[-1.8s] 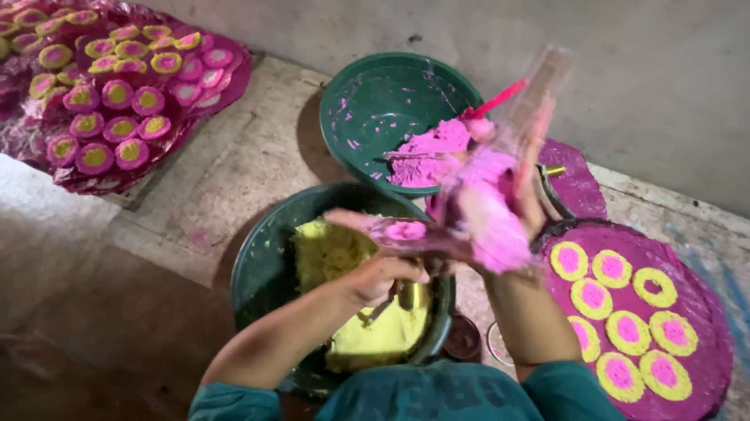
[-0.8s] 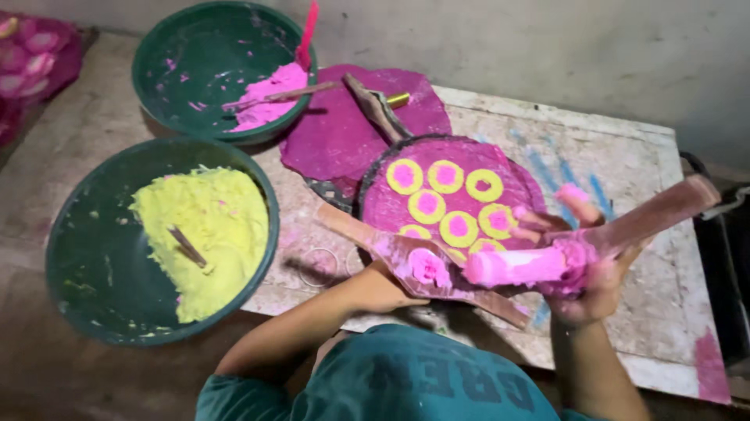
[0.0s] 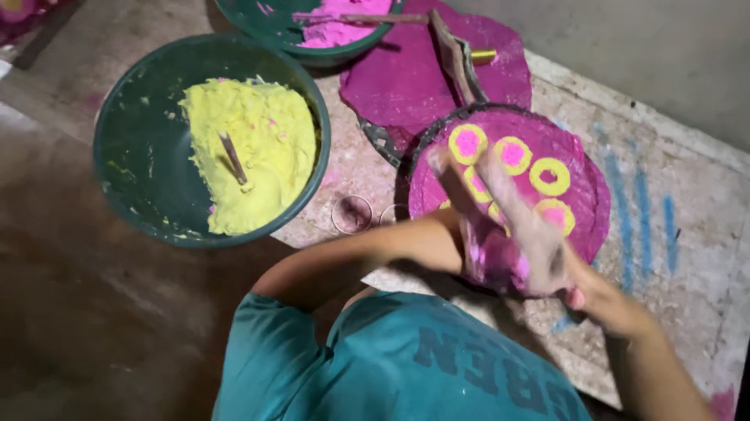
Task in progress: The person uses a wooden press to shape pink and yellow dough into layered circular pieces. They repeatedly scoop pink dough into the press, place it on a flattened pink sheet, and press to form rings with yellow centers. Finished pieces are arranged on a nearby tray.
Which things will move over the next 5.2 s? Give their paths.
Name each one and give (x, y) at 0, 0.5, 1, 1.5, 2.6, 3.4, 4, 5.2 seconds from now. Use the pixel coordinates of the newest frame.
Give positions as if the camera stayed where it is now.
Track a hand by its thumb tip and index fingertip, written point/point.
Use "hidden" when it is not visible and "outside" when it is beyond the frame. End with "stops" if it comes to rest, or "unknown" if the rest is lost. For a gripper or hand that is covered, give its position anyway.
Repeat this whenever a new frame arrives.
wooden press half with brass barrel: (483, 243) (612, 224) (590, 201) (556, 242) (636, 236) (621, 259) stops
wooden press half with white plunger: (534, 240) (663, 267) (652, 216) (610, 224) (661, 251) (602, 262) stops
pink sheet with nine yellow dough rings: (513, 193) (495, 193) (483, 196) (497, 173) (497, 173) (503, 187) (508, 186) outside
round black tray: (506, 196) (490, 194) (482, 195) (497, 186) stops
left hand: (484, 274)/(502, 253) (422, 236)/(401, 195) (438, 119)/(441, 106) (549, 110)/(583, 117) (426, 132)/(431, 123) (417, 187)/(410, 176) (417, 173)/(411, 169) (674, 154)/(675, 136)
right hand: (548, 298)/(527, 228) (590, 303)/(591, 251) (632, 271)/(589, 239) (640, 253)/(584, 272) (661, 268)/(645, 263) (577, 223)/(590, 215) (582, 201)/(588, 201) outside

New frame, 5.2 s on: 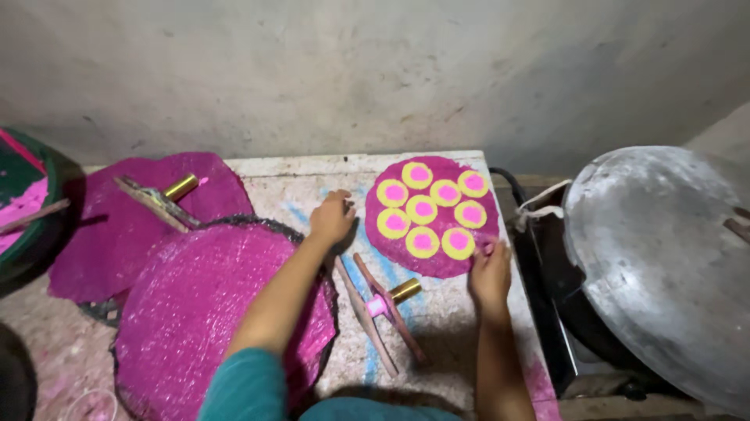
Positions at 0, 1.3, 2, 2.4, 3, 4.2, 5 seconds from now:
wooden press half with brass barrel: (388, 302) (306, 282) (157, 367) (156, 371) (131, 365) (258, 285) (240, 299)
wooden press half with white plunger: (364, 316) (315, 290) (147, 332) (140, 347) (126, 348) (256, 284) (244, 291)
pink sheet with nine yellow dough rings: (430, 213) (383, 222) stops
thin white ring mold: (94, 408) (132, 375) (101, 391) (101, 391) (101, 391) (99, 327) (63, 365)
left hand: (353, 212)/(347, 197) (95, 386)/(85, 395) outside/(4, 332) outside/(16, 348) outside (134, 348)/(77, 304) (91, 386)/(93, 375)
right hand: (475, 251)/(486, 243) (269, 380)/(282, 322) (162, 335)/(198, 372) (135, 358)/(186, 385) (128, 363)/(168, 380) (245, 338)/(229, 332) (239, 346)/(217, 345)

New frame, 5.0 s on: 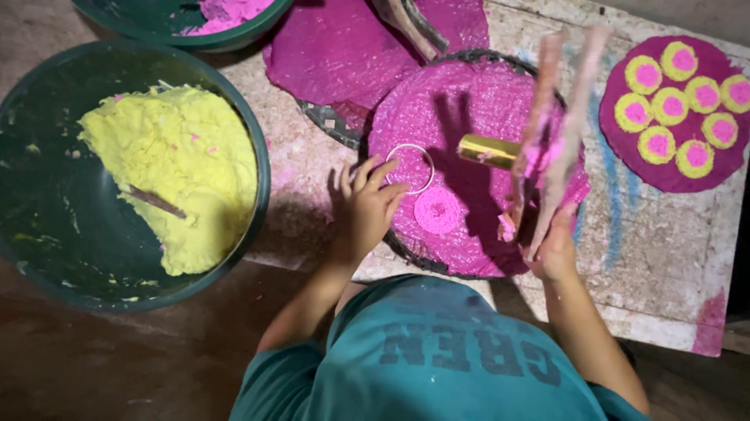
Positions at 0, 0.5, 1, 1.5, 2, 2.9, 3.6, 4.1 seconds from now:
wooden press half with brass barrel: (523, 158) (422, 171) (421, 170) (410, 174) (463, 123) (582, 191) (573, 223) (597, 243)
wooden press half with white plunger: (567, 152) (441, 145) (435, 150) (422, 153) (493, 106) (609, 187) (600, 224) (625, 244)
thin white ring mold: (409, 170) (405, 178) (405, 178) (405, 178) (405, 178) (445, 142) stops
left hand: (405, 196)/(406, 187) (343, 87)/(362, 101) (347, 105)/(359, 121) (342, 97)/(348, 114) (405, 154)/(381, 115) (469, 184)/(460, 100) (574, 318)/(651, 318) (662, 395)/(684, 403)
right hand: (576, 207)/(510, 197) (473, 151)/(475, 194) (465, 153)/(483, 184) (453, 154)/(464, 178) (528, 126)/(521, 154) (604, 224)/(549, 252) (562, 278)/(538, 318) (590, 291)/(567, 335)

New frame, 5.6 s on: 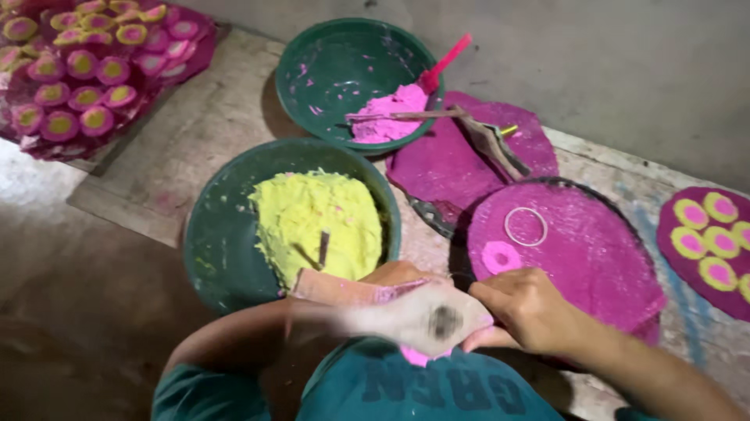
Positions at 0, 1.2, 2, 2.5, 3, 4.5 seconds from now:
wooden press half with brass barrel: (381, 292) (360, 236) (344, 231) (280, 105) (308, 98) (278, 81)
wooden press half with white plunger: (434, 320) (398, 188) (401, 193) (283, 39) (306, 47) (269, 32)
long wooden dough spatula: (404, 116) (404, 116) (404, 116) (404, 104) (416, 145) (403, 118)
left hand: (466, 350)/(459, 338) (356, 261)/(360, 262) (355, 253)/(366, 245) (303, 112)/(307, 111) (327, 90)/(310, 75) (298, 78)/(288, 65)
right hand: (471, 352)/(479, 300) (437, 167)/(429, 151) (420, 222)/(399, 214) (401, 104)/(397, 89) (419, 127)/(415, 133) (392, 111)/(384, 109)

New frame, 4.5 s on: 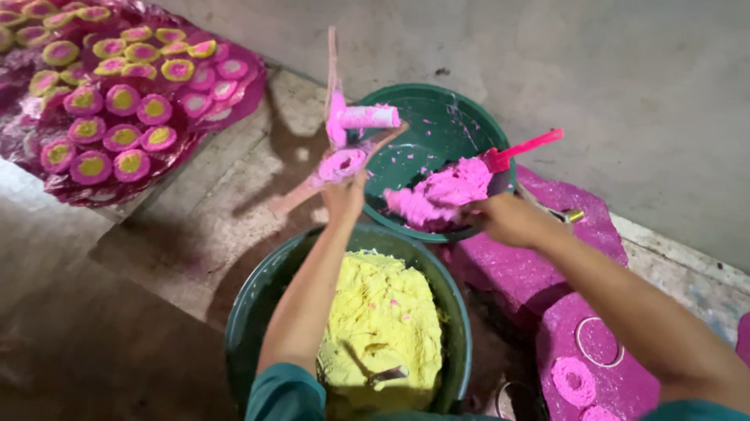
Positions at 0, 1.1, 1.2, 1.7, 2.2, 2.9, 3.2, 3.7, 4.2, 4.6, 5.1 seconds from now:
wooden press half with brass barrel: (341, 167) (375, 291) (355, 280) (364, 267) (380, 242) (367, 283) (373, 292) (364, 306) (358, 310) (359, 300) (335, 256)
wooden press half with white plunger: (340, 117) (420, 236) (393, 222) (392, 188) (392, 171) (417, 234) (428, 237) (421, 240) (405, 240) (398, 236) (360, 180)
long wooden dough spatula: (469, 213) (512, 307) (550, 312) (438, 309) (442, 291) (526, 312) (509, 292) (512, 309) (574, 304) (484, 298) (410, 288)
left hand: (363, 165)/(354, 152) (398, 289)/(391, 247) (385, 276)/(379, 250) (390, 254)/(373, 211) (401, 245)/(396, 208) (390, 299)/(390, 277) (397, 303)/(399, 268) (388, 314)/(382, 260) (377, 302)/(372, 256) (370, 296)/(364, 250) (360, 253)/(354, 215)
right hand: (468, 220)/(457, 213) (455, 334)/(445, 312) (500, 349)/(458, 327) (440, 331)/(425, 296) (447, 320)/(440, 288) (494, 345)/(474, 320) (454, 331)/(451, 313) (449, 342)/(446, 323) (518, 350)/(503, 325) (435, 332)/(422, 309) (413, 313)/(401, 280)

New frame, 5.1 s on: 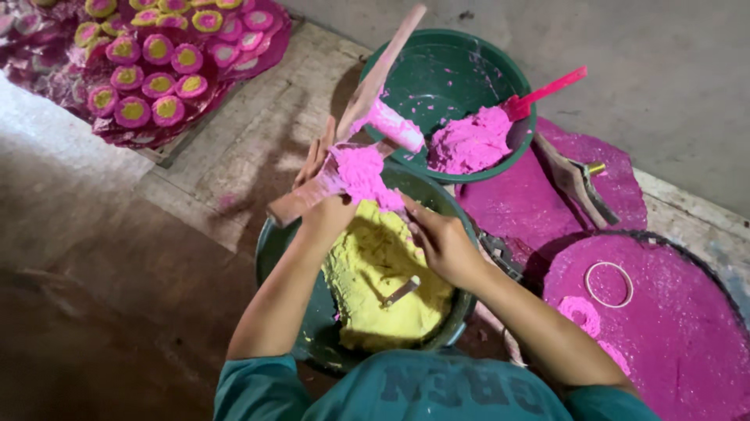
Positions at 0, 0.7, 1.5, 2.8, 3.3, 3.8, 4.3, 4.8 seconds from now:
wooden press half with brass barrel: (342, 178) (337, 135) (476, 235) outside outside (656, 381) (678, 368) (655, 358)
wooden press half with white plunger: (366, 103) (351, 76) (572, 157) outside outside (727, 400) (747, 364) (697, 352)
round black tray: (647, 330) (647, 330) (647, 330) (611, 323) (659, 353) (695, 343) stops
round pink liner sheet: (647, 332) (647, 332) (647, 332) (616, 324) (664, 354) (700, 348) stops
thin white ring mold: (608, 284) (608, 284) (608, 284) (608, 284) (628, 344) (638, 346) (649, 349) (649, 349)
long wooden dough spatula: (416, 220) (431, 191) (463, 147) (463, 147) (463, 147) (463, 147) (463, 147) hidden
left hand: (367, 177)/(360, 138) (365, 144)/(359, 124) (470, 259)/(489, 245) (563, 254)/(543, 238) (574, 358)/(601, 337) (637, 303)/(662, 293) (649, 282)/(666, 273) (603, 262)/(618, 269)
right hand: (414, 226)/(402, 195) (429, 200)/(414, 182) (628, 175)/(601, 106) outside outside outside outside/(717, 418) (736, 394)/outside

